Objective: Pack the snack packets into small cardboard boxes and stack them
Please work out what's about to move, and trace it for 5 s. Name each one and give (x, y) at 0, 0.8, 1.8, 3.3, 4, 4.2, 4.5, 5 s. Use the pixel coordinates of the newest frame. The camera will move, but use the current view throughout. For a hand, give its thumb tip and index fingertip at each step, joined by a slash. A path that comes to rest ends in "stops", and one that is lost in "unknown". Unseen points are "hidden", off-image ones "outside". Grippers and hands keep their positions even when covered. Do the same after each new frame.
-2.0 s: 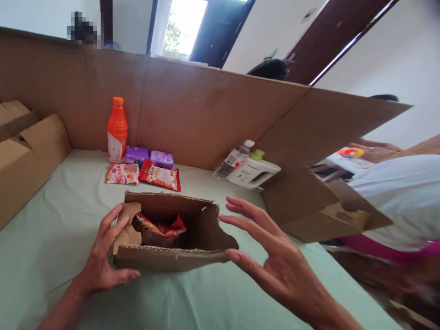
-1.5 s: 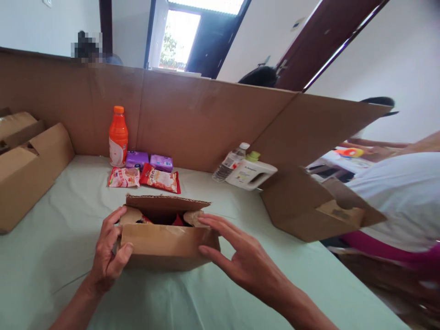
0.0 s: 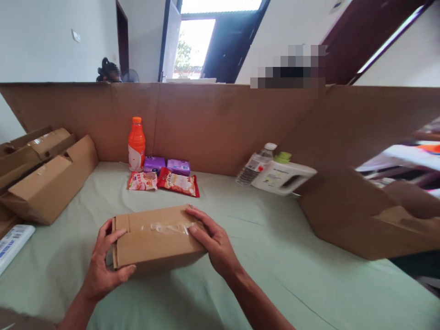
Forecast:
small taped cardboard box: (158, 238) (104, 180) (99, 163) stops
cardboard box with torn flaps: (371, 218) (371, 218) (371, 218) (386, 218) (264, 231) (261, 230) (264, 229) (273, 232)
left hand: (129, 262)/(125, 232) (101, 186)/(87, 178) (109, 199)/(94, 186) (184, 254)/(180, 234) (178, 256)/(179, 231) (178, 263)/(182, 236) (177, 261)/(182, 238) (175, 257)/(181, 238)
right hand: (192, 229)/(187, 214) (141, 230)/(136, 222) (141, 225)/(134, 224) (368, 205)/(365, 213) (261, 208)/(253, 214) (260, 212)/(254, 215) (294, 231)/(289, 200) (276, 240)/(269, 236)

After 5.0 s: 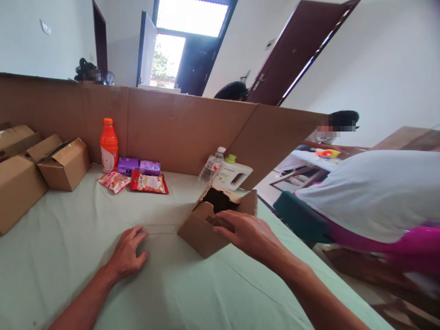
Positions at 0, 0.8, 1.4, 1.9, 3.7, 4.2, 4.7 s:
cardboard box with torn flaps: (214, 220) (182, 231) (183, 231) (177, 232) (184, 232) stops
left hand: (142, 254)/(148, 235) (147, 255)/(148, 233) (149, 254)/(151, 233) (153, 260)/(140, 219) (156, 268)/(152, 228) (157, 269)/(152, 229) unknown
right hand: (217, 226)/(214, 223) (178, 244)/(168, 221) (169, 242)/(158, 226) (161, 233)/(153, 223) (153, 229)/(148, 227) stops

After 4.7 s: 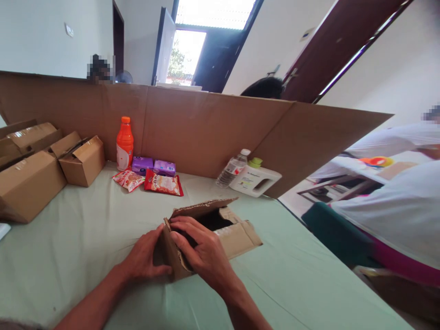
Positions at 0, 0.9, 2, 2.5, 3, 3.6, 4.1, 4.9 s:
cardboard box with torn flaps: (205, 237) (209, 245) (166, 231) (166, 231) (170, 231) (170, 232) (166, 227) (170, 231)
red snack packet: (163, 183) (163, 183) (163, 183) (179, 176) (169, 196) (152, 233) (157, 235) (157, 235)
pink snack packet: (129, 181) (129, 181) (129, 181) (129, 181) (129, 181) (129, 181) (129, 181) (139, 158)
right hand: (174, 231)/(168, 229) (233, 255)/(230, 240) (171, 193)/(168, 182) (188, 177)/(183, 178) unknown

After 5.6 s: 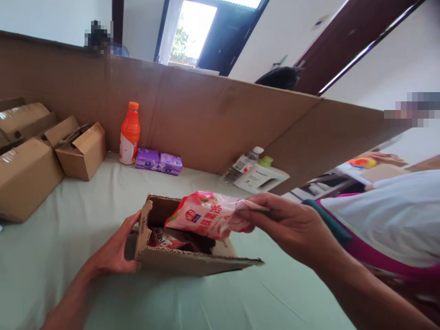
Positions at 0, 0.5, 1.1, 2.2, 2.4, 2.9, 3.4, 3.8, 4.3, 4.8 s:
cardboard box with torn flaps: (189, 240) (190, 241) (188, 238) (188, 246) (188, 247) (191, 250) (190, 242) (188, 242) stops
pink snack packet: (205, 215) (174, 239) (172, 244) (164, 246) (166, 246) (174, 245) stops
right hand: (236, 212)/(234, 219) (188, 231)/(193, 243) (194, 234)/(190, 243) (182, 253)/(164, 241) (184, 249)/(169, 240) (202, 233)/(191, 224) (229, 224)/(220, 218) (237, 234)/(216, 225) (233, 238)/(215, 225) (233, 237)/(215, 225)

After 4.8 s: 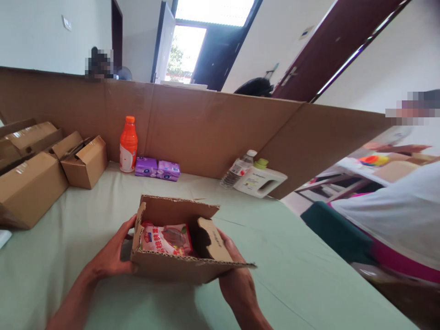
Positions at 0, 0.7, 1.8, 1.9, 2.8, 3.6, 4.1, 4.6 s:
left hand: (141, 270)/(138, 214) (139, 269)/(136, 214) (139, 269)/(136, 214) (139, 269)/(136, 214) (138, 269)/(136, 215) (138, 265)/(136, 216) (152, 267)/(145, 222) (147, 254)/(136, 213)
right hand: (226, 236)/(211, 227) (223, 237)/(210, 226) (207, 243)/(207, 227) (206, 242)/(207, 226) (202, 240)/(203, 221) (218, 244)/(210, 235) (214, 237)/(212, 215) (235, 224)/(211, 231)

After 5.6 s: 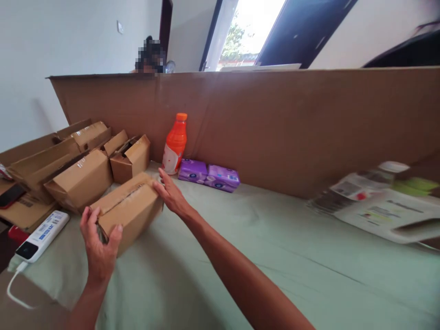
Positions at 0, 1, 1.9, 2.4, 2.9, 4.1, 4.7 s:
cardboard box with torn flaps: (129, 211) (107, 190) stops
right hand: (151, 181)/(155, 170) (119, 260)/(119, 238) (183, 218)/(189, 205) outside outside outside (319, 264)/(322, 249)

